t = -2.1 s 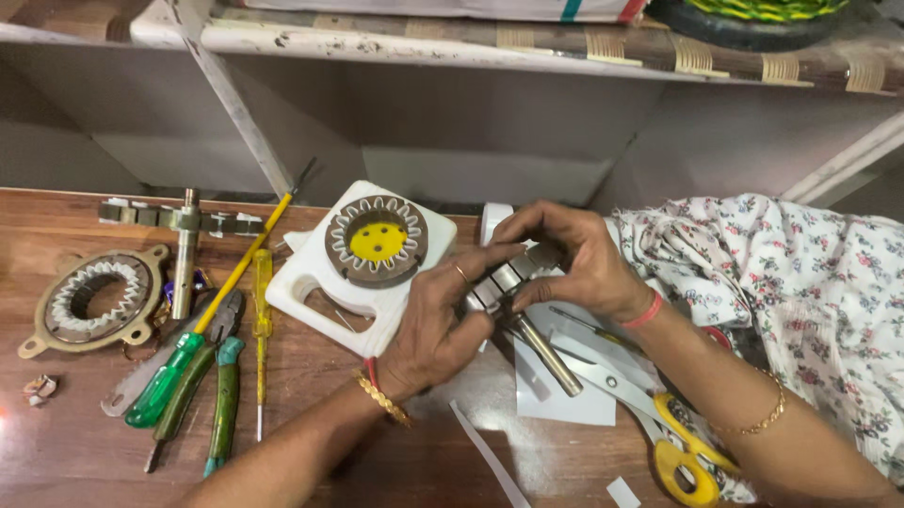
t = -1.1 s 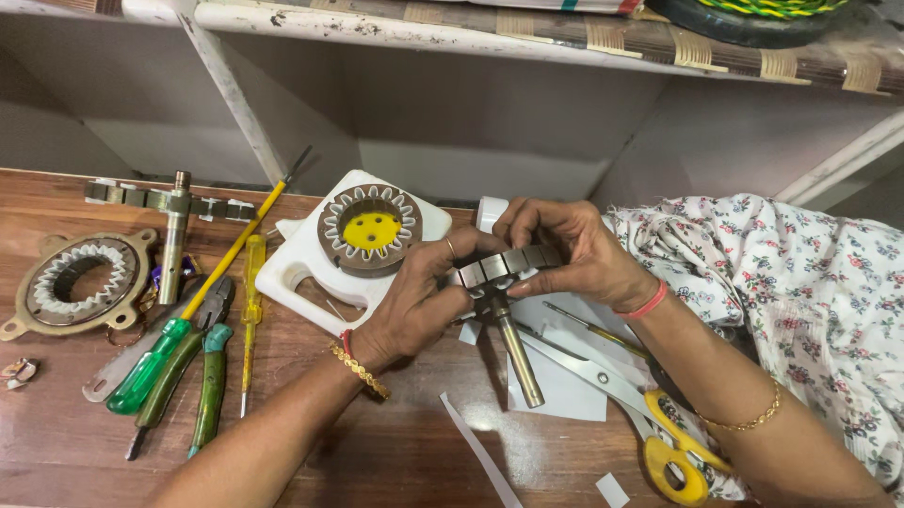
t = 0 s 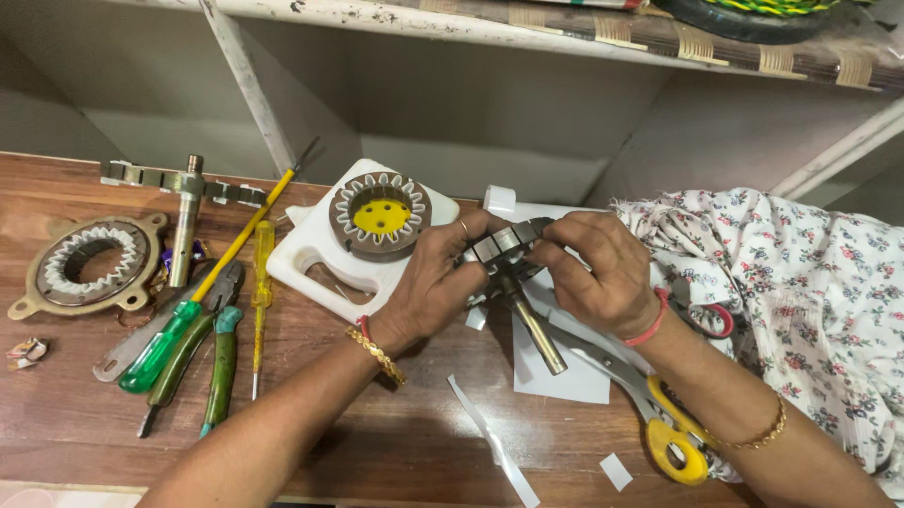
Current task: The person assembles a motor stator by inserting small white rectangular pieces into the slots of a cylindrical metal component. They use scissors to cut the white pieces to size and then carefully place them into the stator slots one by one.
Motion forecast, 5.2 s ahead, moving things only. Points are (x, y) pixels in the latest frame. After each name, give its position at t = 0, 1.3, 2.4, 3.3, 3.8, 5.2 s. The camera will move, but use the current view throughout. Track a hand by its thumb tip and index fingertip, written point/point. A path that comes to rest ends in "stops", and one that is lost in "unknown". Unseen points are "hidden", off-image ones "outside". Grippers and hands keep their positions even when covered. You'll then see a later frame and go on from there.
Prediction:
small white insulation paper piece: hidden hidden hidden (554, 225) (592, 205) (529, 205)
left hand: (478, 269)/(512, 240) (505, 269)/(512, 242) (506, 273)/(509, 250) (501, 266)/(489, 226) (505, 264)/(518, 233) (527, 196)/(511, 200)
right hand: (546, 243)/(543, 242) (522, 257)/(552, 233) (536, 251)/(548, 263) (566, 229)/(572, 233) (607, 201)/(610, 209) (539, 214)/(540, 197)

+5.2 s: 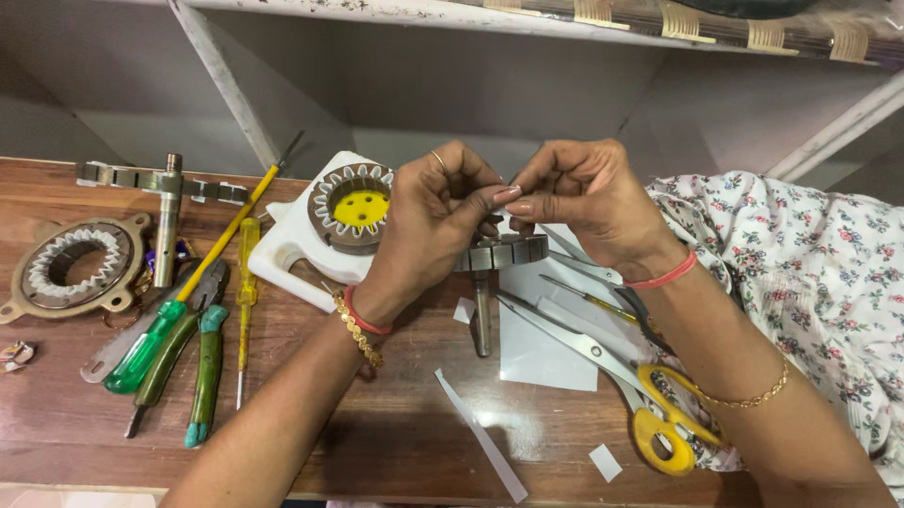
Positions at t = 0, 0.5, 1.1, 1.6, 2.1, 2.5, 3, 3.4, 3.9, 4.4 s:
small white insulation paper piece: (508, 196) (512, 211) (511, 214) (510, 215) (507, 223) (513, 229) (505, 217) (511, 209) stops
left hand: (506, 187)/(491, 191) (505, 214)/(494, 203) (503, 219)/(503, 208) (503, 220)/(498, 211) (500, 225)/(494, 218) (505, 235)/(499, 226) (502, 219)/(497, 213) (500, 215)/(497, 207) (501, 216)/(509, 190) (495, 203)/(493, 198)
right hand: (518, 205)/(518, 187) (512, 235)/(523, 206) (516, 235)/(525, 211) (510, 240)/(528, 215) (508, 245)/(522, 223) (508, 254)/(531, 230) (510, 238)/(514, 209) (514, 222)/(523, 203) (511, 213)/(533, 196) (510, 213)/(526, 198)

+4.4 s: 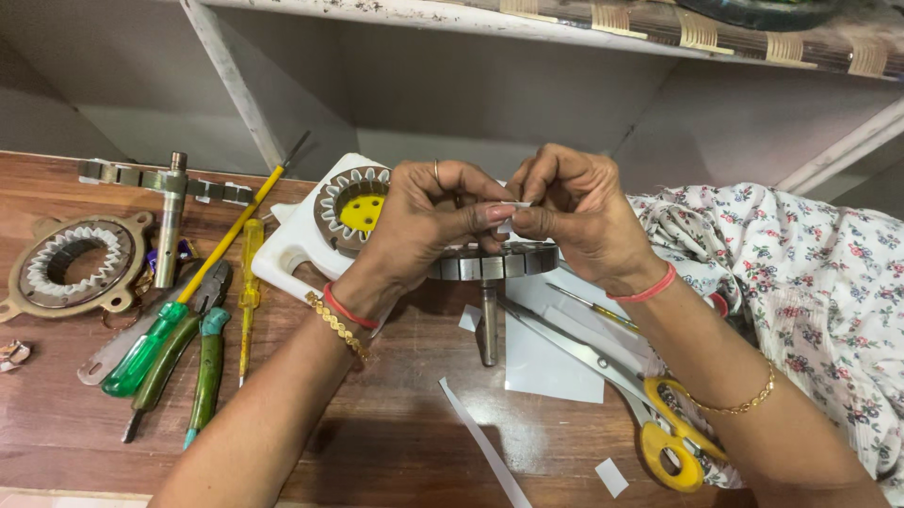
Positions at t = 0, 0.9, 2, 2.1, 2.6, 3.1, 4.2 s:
small white insulation paper piece: (514, 212) (512, 193) (506, 194) (509, 191) hidden hidden hidden
wide white insulation paper strip: hidden hidden hidden hidden (498, 198) (496, 193) (572, 275)
left hand: (502, 209)/(499, 204) (497, 193)/(486, 195) (499, 197)/(487, 203) (501, 196)/(487, 210) (492, 199)/(479, 196) (489, 188)/(478, 191) (577, 323)/(565, 312)
right hand: (517, 219)/(534, 204) (516, 200)/(523, 188) (513, 195)/(523, 200) (517, 194)/(530, 201) (539, 196)/(533, 191) (512, 216)/(498, 214) (587, 293)/(577, 271)

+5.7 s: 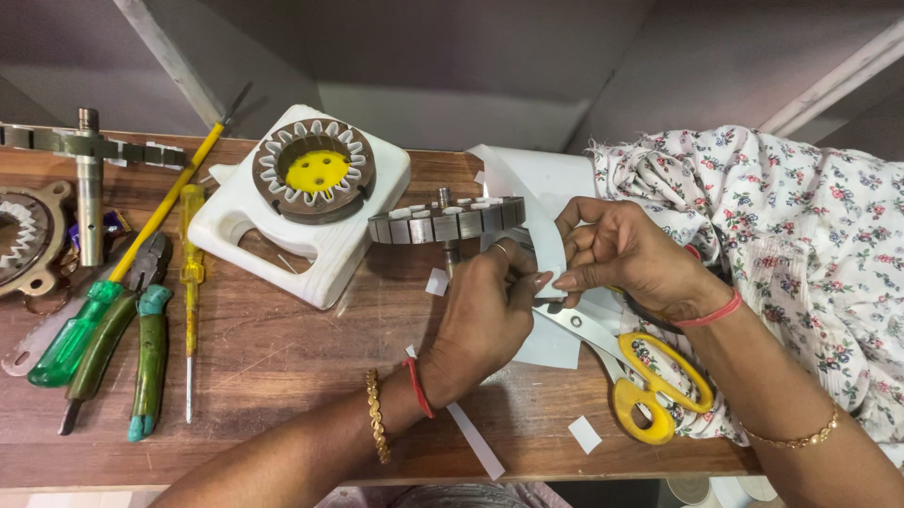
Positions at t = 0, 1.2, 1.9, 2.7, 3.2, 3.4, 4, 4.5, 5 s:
left hand: (538, 277)/(530, 280) (546, 285)/(545, 279) (545, 282)/(544, 277) (545, 274)/(543, 279) (553, 280)/(550, 281) (559, 282)/(548, 282) (550, 282)/(543, 281) (548, 279)/(537, 282) (548, 278)/(546, 278)
right hand: (559, 286)/(557, 246) (567, 282)/(571, 258) (565, 277)/(565, 256) (569, 285)/(571, 272) (568, 275)/(558, 267) (561, 280)/(555, 272) (566, 278)/(558, 263) (569, 276)/(567, 275) (561, 276)/(576, 286)

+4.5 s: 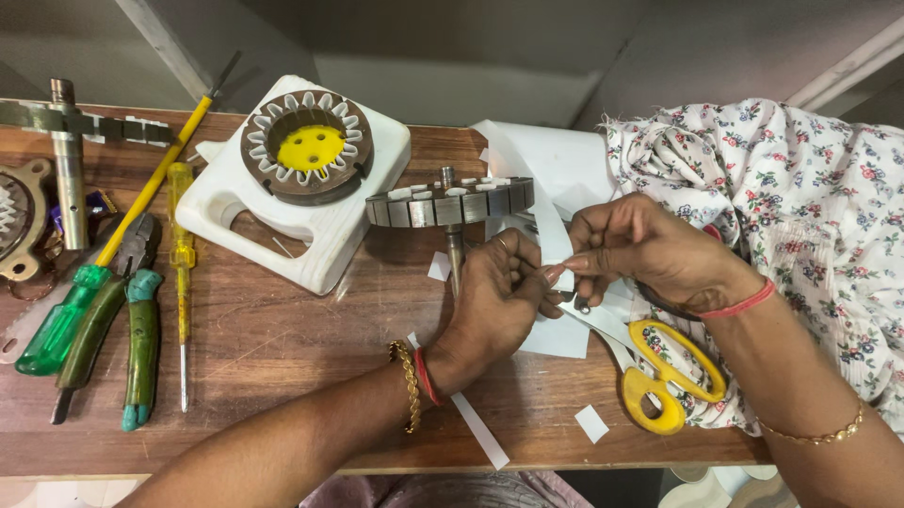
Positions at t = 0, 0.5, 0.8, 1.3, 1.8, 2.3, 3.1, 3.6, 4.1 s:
right hand: (578, 264)/(575, 264) (569, 264)/(584, 275) (564, 263)/(576, 272) (566, 263)/(569, 271) (566, 263)/(567, 279) (575, 261)/(553, 192) (566, 286)/(566, 266) (570, 256)/(567, 245) (581, 258)/(565, 242)

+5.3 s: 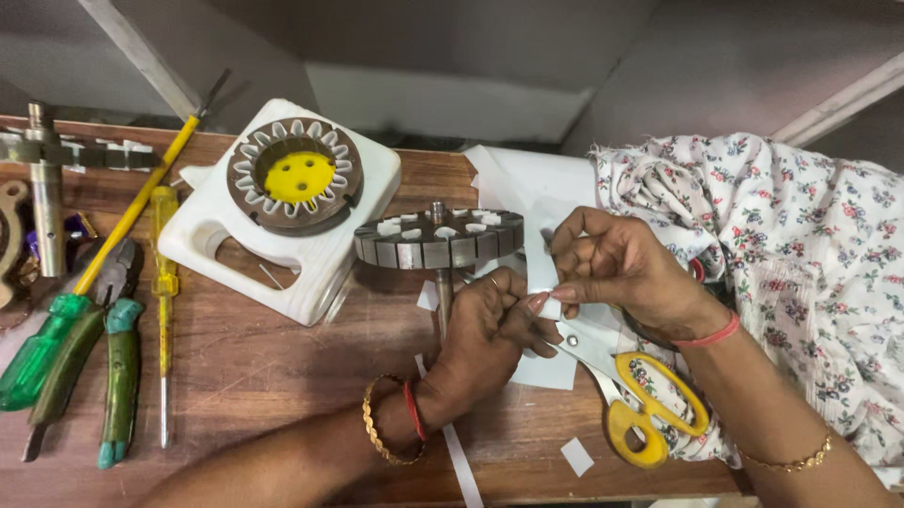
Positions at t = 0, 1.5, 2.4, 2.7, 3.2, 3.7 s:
black and red handled scissors: hidden hidden (627, 293) (701, 315) (693, 310) (653, 310)
left hand: (543, 297)/(545, 305) (546, 298)/(543, 310) (546, 304)/(533, 320) (544, 304)/(538, 317) (546, 304)/(532, 322) (549, 309)/(547, 320)
right hand: (558, 294)/(556, 262) (562, 307)/(551, 259) (658, 335)/(641, 281) (779, 384)/(717, 308) (778, 334)/(712, 309) (731, 356)/(661, 300)

